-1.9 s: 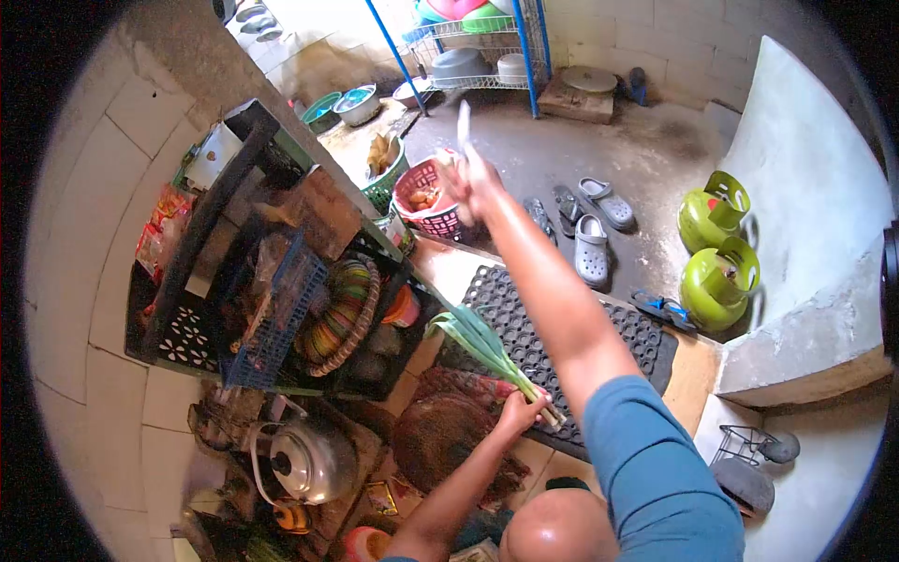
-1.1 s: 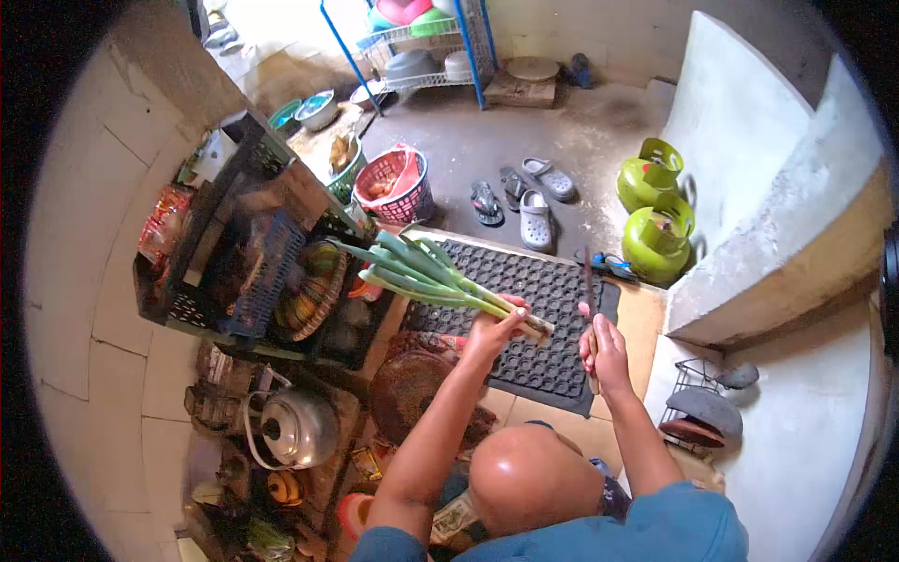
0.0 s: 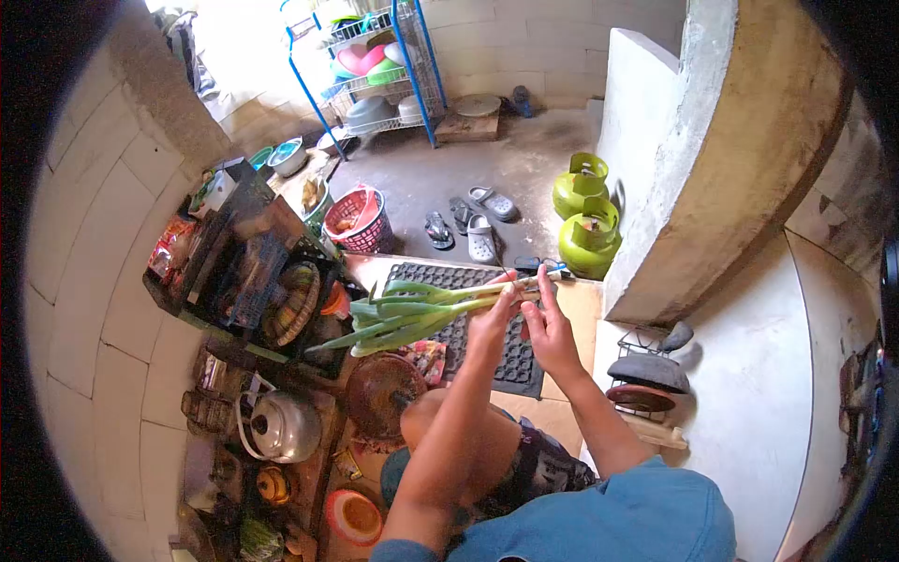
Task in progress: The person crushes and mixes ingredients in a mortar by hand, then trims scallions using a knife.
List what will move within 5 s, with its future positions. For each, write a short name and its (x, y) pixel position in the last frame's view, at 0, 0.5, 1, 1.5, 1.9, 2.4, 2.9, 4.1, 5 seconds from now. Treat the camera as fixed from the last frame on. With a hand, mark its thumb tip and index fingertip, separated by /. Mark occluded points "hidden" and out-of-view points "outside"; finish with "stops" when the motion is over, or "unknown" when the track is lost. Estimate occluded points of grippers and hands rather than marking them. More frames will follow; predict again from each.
bunch of scallions: (438, 308) (439, 315) (443, 312) (448, 308) (449, 306) (450, 300) (448, 301) (447, 303) (461, 311)
wooden-handled knife: (542, 281) (520, 268) (522, 264) (530, 265) (579, 262) (538, 269) (541, 274) (558, 269) (556, 285)
left hand: (510, 290)/(511, 276) (509, 284)/(505, 276) (514, 285)/(509, 276) (519, 285)/(514, 275) (518, 284)/(513, 276) (527, 288)/(520, 278) (518, 283)/(512, 273) (517, 283)/(510, 285) (535, 294)/(528, 299)
right hand: (527, 307)/(545, 271) (532, 292)/(532, 267) (539, 292)/(538, 268) (550, 292)/(550, 270) (582, 277)/(579, 260) (555, 293)/(553, 271) (546, 300)/(545, 278) (559, 286)/(557, 266) (559, 313)/(563, 287)

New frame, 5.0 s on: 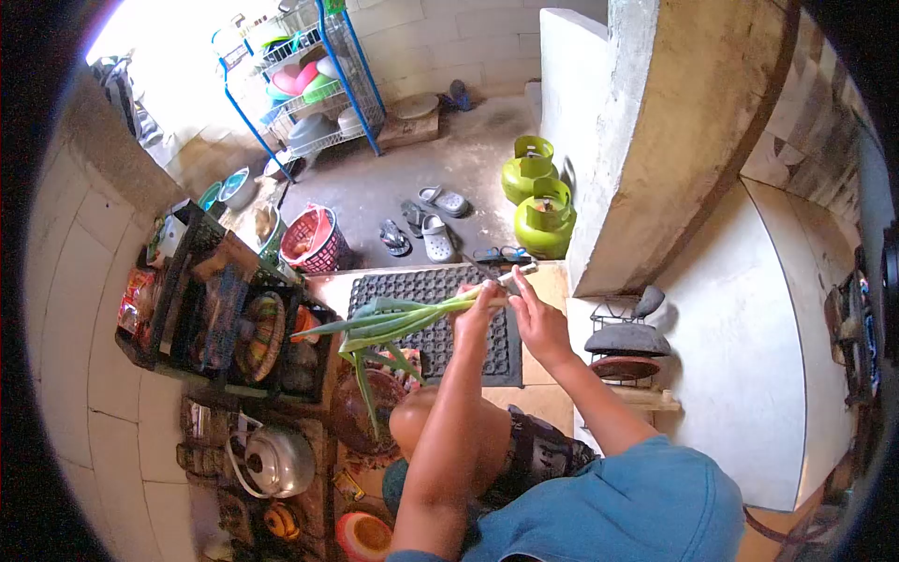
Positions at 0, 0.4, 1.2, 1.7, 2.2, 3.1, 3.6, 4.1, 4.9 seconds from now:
bunch of scallions: (421, 315) (415, 315) (431, 298) (432, 288) (432, 299) (438, 296) (439, 314) stops
wooden-handled knife: (511, 273) (574, 257) (565, 334) (558, 311) (517, 293) (534, 298) (519, 300) (583, 278) (536, 302)
left hand: (493, 285)/(486, 291) (488, 287)/(487, 293) (492, 304)/(491, 309) (486, 292)/(489, 295) (497, 291)/(501, 290) (499, 296)/(495, 292) (494, 295)/(495, 301) (493, 300)/(484, 295) (499, 303)/(491, 300)
right hand: (519, 300)/(519, 273) (576, 269)/(571, 255) (559, 343)/(557, 353) (561, 321)/(555, 318) (522, 305)/(524, 287) (539, 304)/(535, 292) (519, 320)/(523, 294) (583, 294)/(580, 284) (539, 310)/(538, 296)

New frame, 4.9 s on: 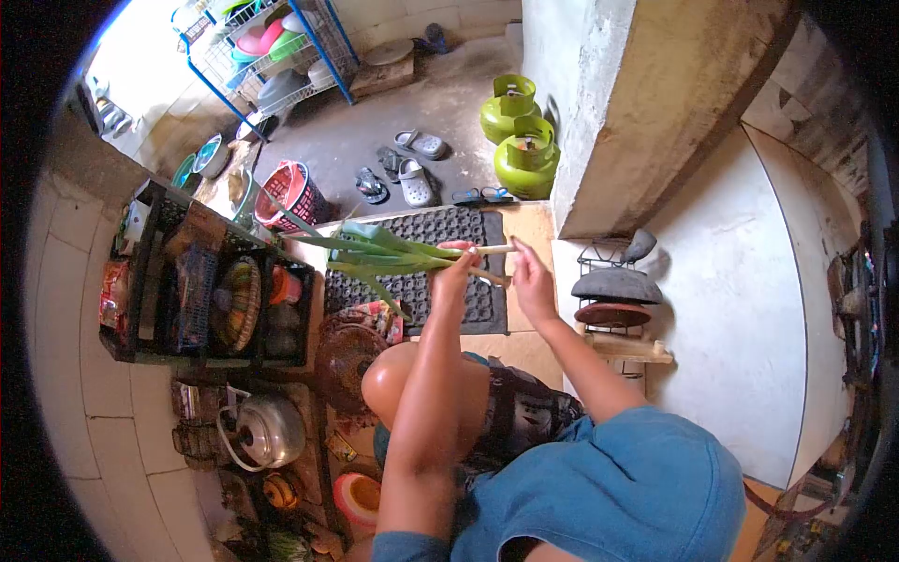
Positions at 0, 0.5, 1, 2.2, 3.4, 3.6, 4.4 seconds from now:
bunch of scallions: (407, 256) (400, 261) (395, 275) (391, 268) (407, 252) (401, 254) (396, 263)
wooden-handled knife: (514, 246) (504, 251) (478, 263) (468, 270) (525, 224) (517, 238) (501, 254)
left hand: (474, 248)/(465, 245) (468, 250)/(458, 240) (444, 245)/(437, 245) (446, 246)/(436, 249) (478, 236)/(476, 236) (465, 236)/(467, 245) (447, 237)/(456, 247)
right hand: (518, 254)/(517, 239) (514, 263)/(514, 243) (495, 275)/(495, 254) (493, 273)/(501, 264) (532, 222)/(522, 228) (537, 234)/(529, 224) (511, 250)/(511, 234)

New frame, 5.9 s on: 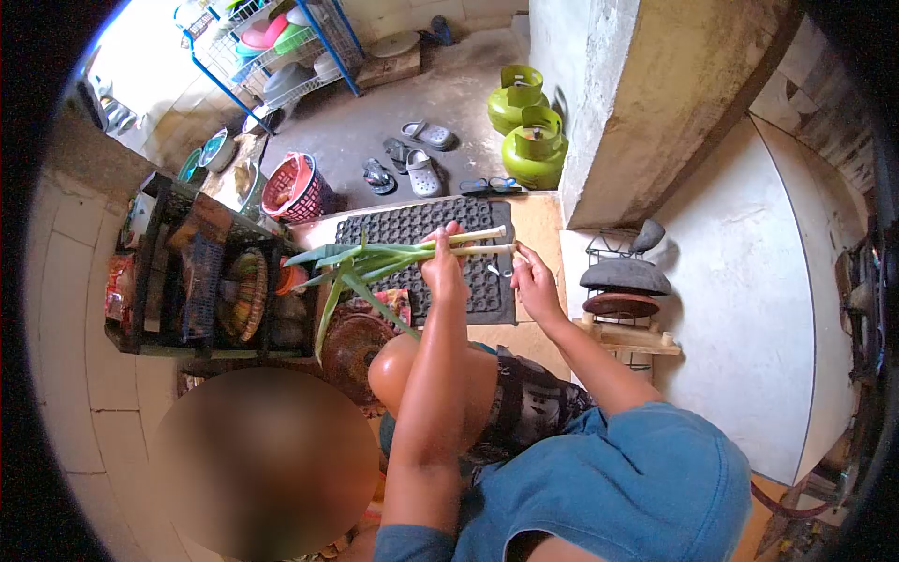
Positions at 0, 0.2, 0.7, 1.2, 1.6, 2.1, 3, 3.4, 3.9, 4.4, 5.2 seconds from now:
bunch of scallions: (400, 257) (397, 264) (399, 280) (383, 271) (367, 274) (365, 271) (383, 257) (381, 254) (382, 256) (383, 255) (377, 259)
wooden-handled knife: (517, 250) (527, 242) (527, 243) (538, 283) (458, 287) stops
scallion root and skin trimmings: (532, 276) (532, 276) (532, 276) (532, 276) (532, 276) (518, 260) (529, 269) (523, 268) (532, 275) (528, 279) (528, 283)
left hand: (439, 230)/(440, 230) (431, 233)/(431, 234) (424, 247)/(432, 245) (391, 242)/(398, 239) (365, 252)/(371, 247) (358, 254)/(370, 243) (381, 236)/(389, 232) (377, 235)/(389, 228) (381, 235)/(391, 230) (380, 233)/(392, 226) (374, 236)/(385, 229)
right hand: (519, 260)/(517, 244) (531, 255)/(524, 241) (528, 247)/(528, 233) (534, 293)/(551, 287) (477, 300)/(476, 294) (518, 264)/(515, 263) (529, 275)/(527, 271) (526, 280)/(525, 271) (543, 270)/(542, 259) (537, 283)/(539, 273) (526, 292)/(524, 289)

